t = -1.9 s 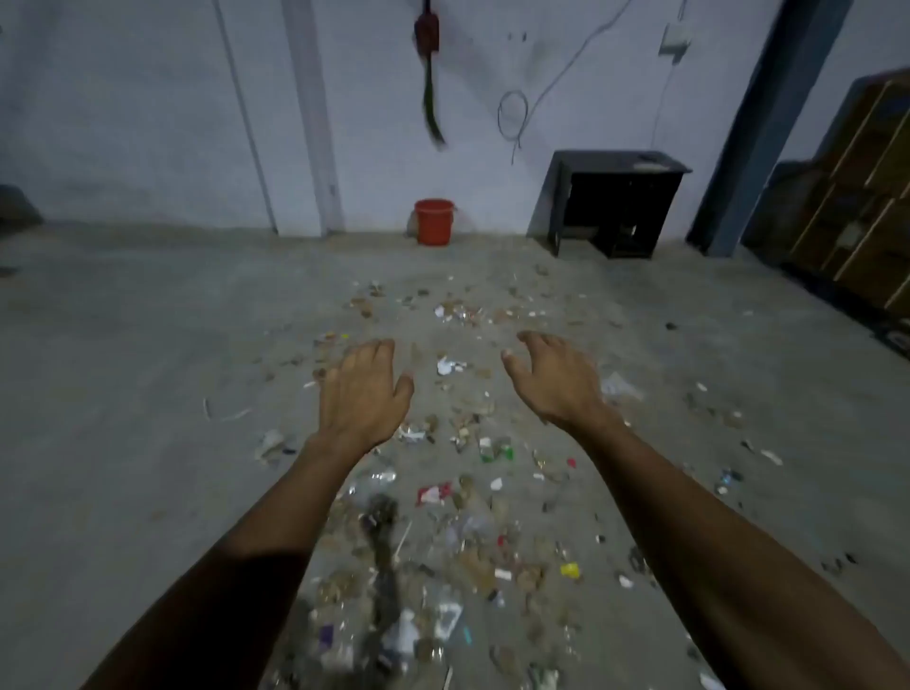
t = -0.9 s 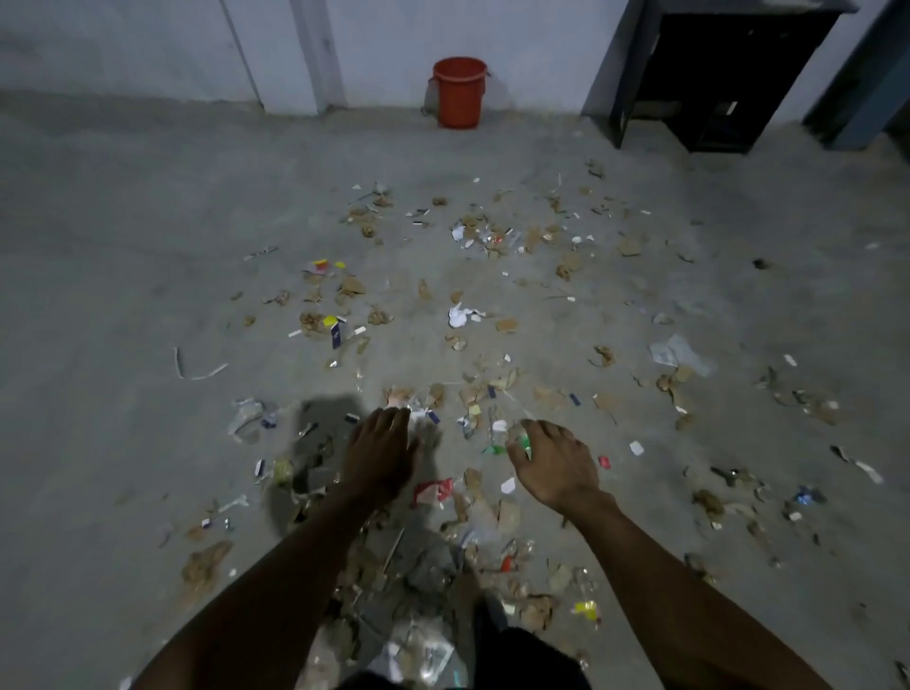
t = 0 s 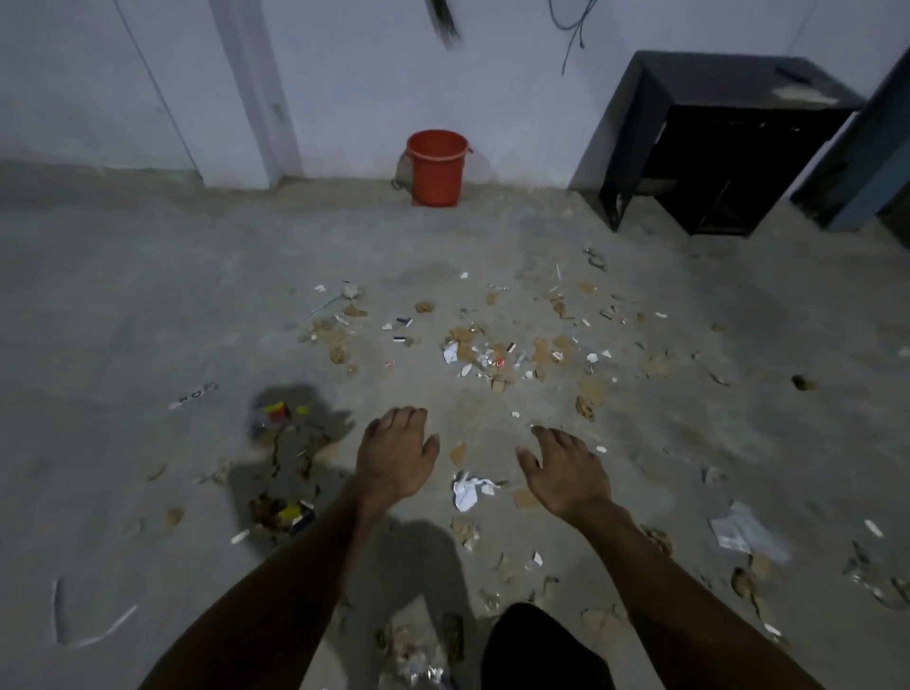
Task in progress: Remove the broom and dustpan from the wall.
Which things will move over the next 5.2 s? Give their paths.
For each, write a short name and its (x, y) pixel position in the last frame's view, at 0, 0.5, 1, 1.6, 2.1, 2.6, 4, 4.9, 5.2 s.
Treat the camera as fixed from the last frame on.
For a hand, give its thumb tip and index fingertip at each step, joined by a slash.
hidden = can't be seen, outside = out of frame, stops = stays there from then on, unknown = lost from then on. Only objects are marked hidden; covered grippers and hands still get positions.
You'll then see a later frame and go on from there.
grass broom with green handle: (442, 17) (442, 17) (442, 17) (442, 17) (442, 17) (442, 17) outside outside outside
left hand: (437, 432)/(420, 415) (434, 229)/(426, 226) (417, 85)/(408, 84) outside outside outside outside outside outside
right hand: (520, 444)/(535, 425) (479, 224)/(488, 221) (443, 79)/(452, 79) outside outside outside outside outside outside

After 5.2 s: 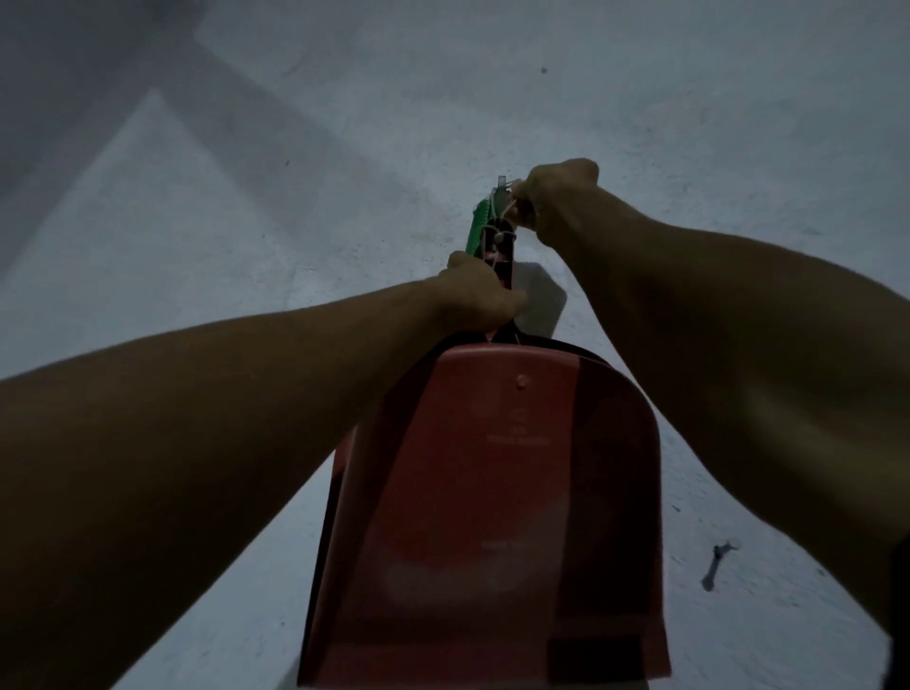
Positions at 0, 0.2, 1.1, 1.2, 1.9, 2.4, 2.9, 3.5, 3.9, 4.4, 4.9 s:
grass broom with green handle: (478, 230) (480, 221) (390, 352) (346, 390) hidden hidden hidden hidden hidden hidden hidden
red plastic dustpan: (495, 491) (503, 474) outside hidden hidden hidden hidden hidden hidden hidden hidden
left hand: (526, 285)/(457, 258) (524, 273)/(458, 249) (476, 513)/(408, 482) (439, 617)/(362, 567) unknown
right hand: (519, 189)/(528, 176) (509, 189)/(512, 183) (460, 319)/(449, 321) (428, 361)/(424, 371) unknown

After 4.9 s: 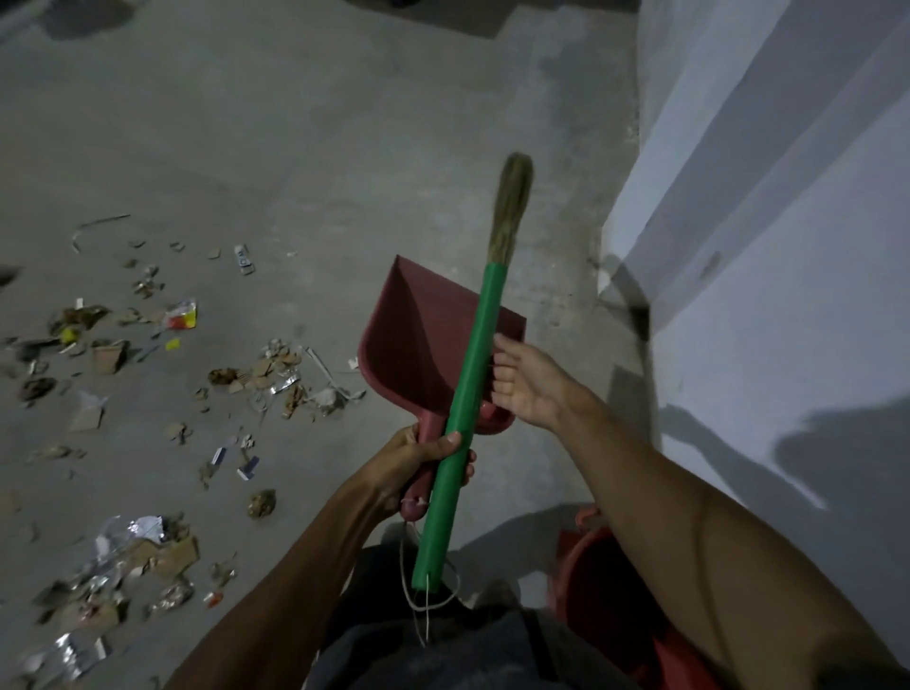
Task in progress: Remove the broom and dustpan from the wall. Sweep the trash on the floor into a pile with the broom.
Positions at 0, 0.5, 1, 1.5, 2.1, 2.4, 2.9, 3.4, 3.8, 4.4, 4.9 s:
grass broom with green handle: (483, 327) (416, 297) (365, 236) (319, 234) (212, 327) (194, 360) (176, 408) (121, 474) (151, 448) (277, 306) (281, 335)
red plastic dustpan: (434, 346) (354, 304) (244, 309) (184, 316) (131, 394) (133, 418) (92, 494) (57, 579) (108, 561) (187, 431) (190, 394)
scraps of paper, cardboard and wrappers: (185, 413) (185, 413) (185, 413) (185, 413) (185, 413) (185, 413) (185, 413) (185, 413) (185, 413) (185, 413) (118, 380)
left hand: (463, 442)/(469, 437) (389, 368)/(398, 380) (276, 345)/(282, 357) (243, 333)/(260, 341) (212, 356)/(229, 359) (199, 371)/(214, 355) (185, 411)/(193, 406) (152, 469)/(160, 467) (184, 506)/(203, 503) (265, 445)/(256, 450) (242, 402)/(246, 410)
right hand: (490, 339)/(488, 361) (402, 338)/(408, 337) (366, 271)/(365, 268) (333, 258)/(331, 258) (311, 327)/(293, 341) (299, 344)/(286, 370) (328, 368)/(315, 376) (346, 397)/(347, 379) (332, 419)/(333, 412) (337, 357)/(335, 355) (324, 362)/(326, 359)

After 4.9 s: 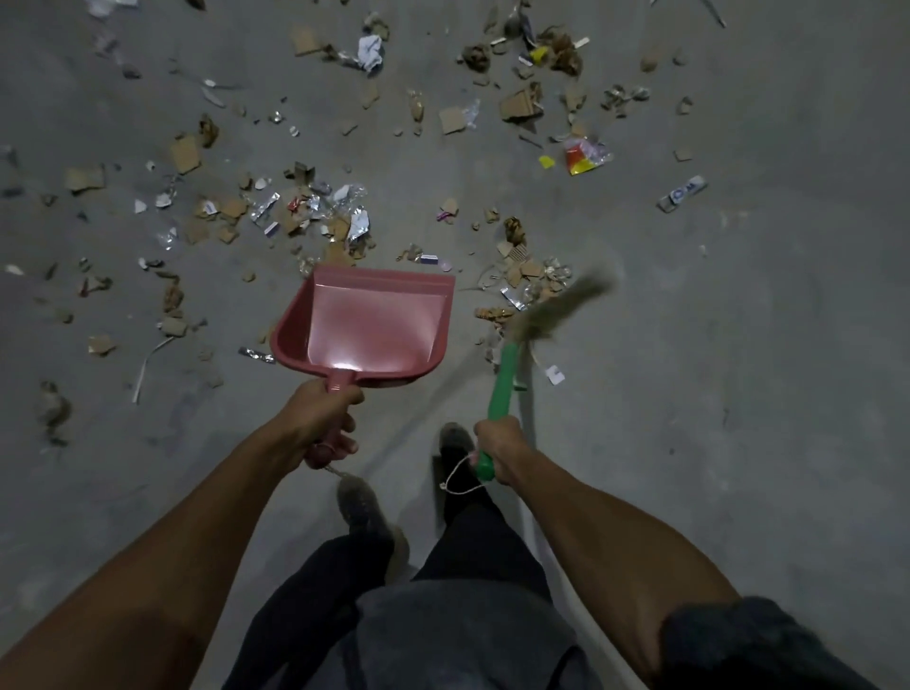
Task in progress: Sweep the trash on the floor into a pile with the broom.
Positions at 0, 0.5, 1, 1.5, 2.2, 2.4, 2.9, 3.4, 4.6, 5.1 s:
grass broom with green handle: (508, 363) (522, 299) (473, 397) (421, 300) (313, 311) (274, 333) (246, 508) (208, 477) (59, 531) (33, 305)
red plastic dustpan: (367, 324) (344, 309) (304, 341) (262, 398) (189, 486) (168, 510) (104, 628) (71, 636) outside outside
scraps of paper, cardboard and wrappers: (412, 199) (380, 180) (340, 216) (300, 236) (259, 234) (198, 241) (144, 330) (110, 353) (28, 355) (95, 251)
left hand: (361, 396)/(357, 398) (356, 383)/(345, 385) (325, 418)/(318, 417) (305, 457)/(301, 453) (255, 532)/(250, 537) (237, 551)/(234, 559) (175, 658)/(178, 669) (140, 674)/(151, 675) (30, 684)/(42, 685) outside
right hand: (474, 435)/(482, 432) (488, 405)/(492, 402) (428, 449)/(427, 447) (438, 405)/(440, 403) (350, 374)/(355, 375) (345, 438)/(350, 430) (336, 534)/(346, 525) (287, 550)/(300, 534) (159, 555)/(169, 546) (73, 347)/(81, 343)

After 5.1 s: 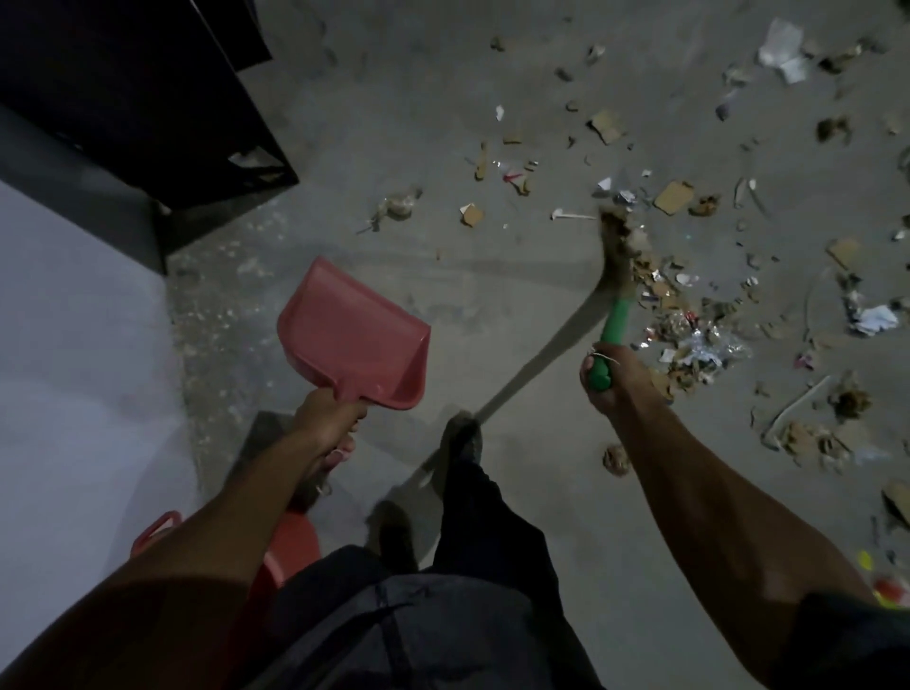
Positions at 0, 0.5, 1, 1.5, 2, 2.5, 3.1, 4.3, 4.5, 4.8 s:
grass broom with green handle: (619, 310) (431, 254) (488, 212) (536, 199) (523, 241) (511, 37) (550, 10) outside outside outside
red plastic dustpan: (355, 339) (309, 302) (311, 284) (349, 246) (348, 198) (361, 51) outside outside outside outside
scraps of paper, cardboard and wrappers: (680, 320) (664, 254) (654, 238) (671, 235) (679, 224) (636, 115) (630, 57) outside outside outside
left hand: (360, 412)/(357, 417) (334, 366)/(332, 378) (339, 348)/(341, 352) (369, 313)/(371, 318) (365, 261)/(363, 267) (365, 108)/(360, 111) (361, 10)/(355, 11) outside outside outside
right hand: (589, 356)/(594, 358) (450, 377)/(460, 367) (482, 268)/(485, 267) (522, 307)/(527, 305) (540, 297)/(537, 300) (494, 140)/(503, 148) (532, 49)/(534, 43) outside outside outside

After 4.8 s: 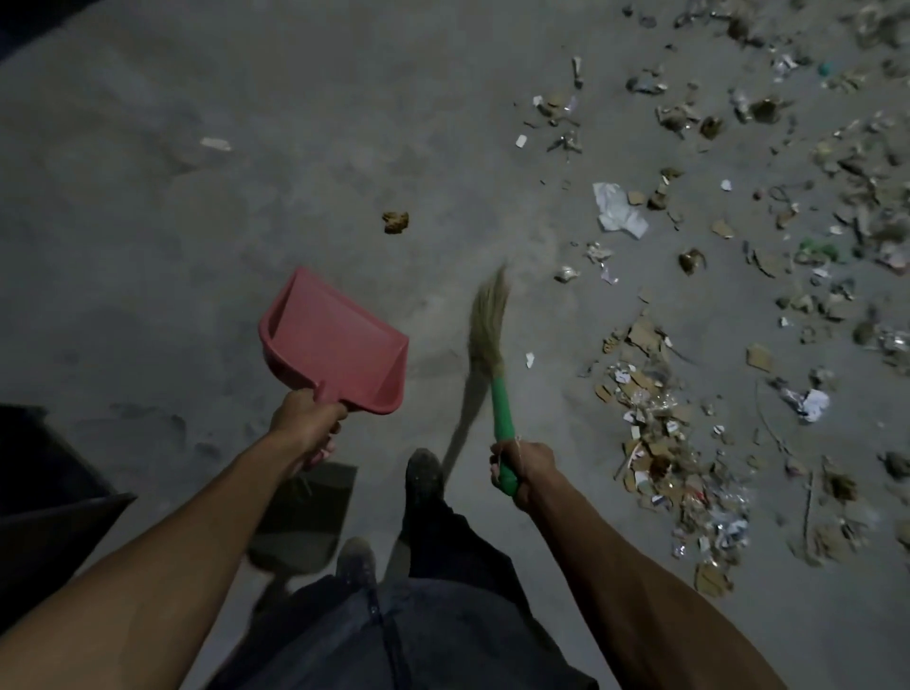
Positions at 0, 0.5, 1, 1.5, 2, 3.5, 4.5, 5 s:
grass broom with green handle: (499, 387) (609, 309) (389, 169) (494, 144) (456, 78) (247, 48) outside (632, 27)
red plastic dustpan: (334, 344) (352, 293) (304, 183) (295, 99) (309, 67) (190, 93) outside outside
scraps of paper, cardboard and wrappers: (668, 441) (684, 404) (622, 279) (580, 174) (578, 136) outside outside outside
left hand: (340, 413)/(339, 416) (361, 360)/(360, 363) (322, 231)/(315, 242) (297, 141)/(299, 150) (308, 111)/(307, 115) (217, 124)/(220, 135) outside outside
right hand: (492, 455)/(494, 454) (567, 362)/(576, 362) (424, 263)/(424, 257) (487, 187)/(489, 183) (429, 156)/(451, 158) (273, 98)/(276, 103) (499, 58)/(505, 52) (598, 61)/(609, 52)

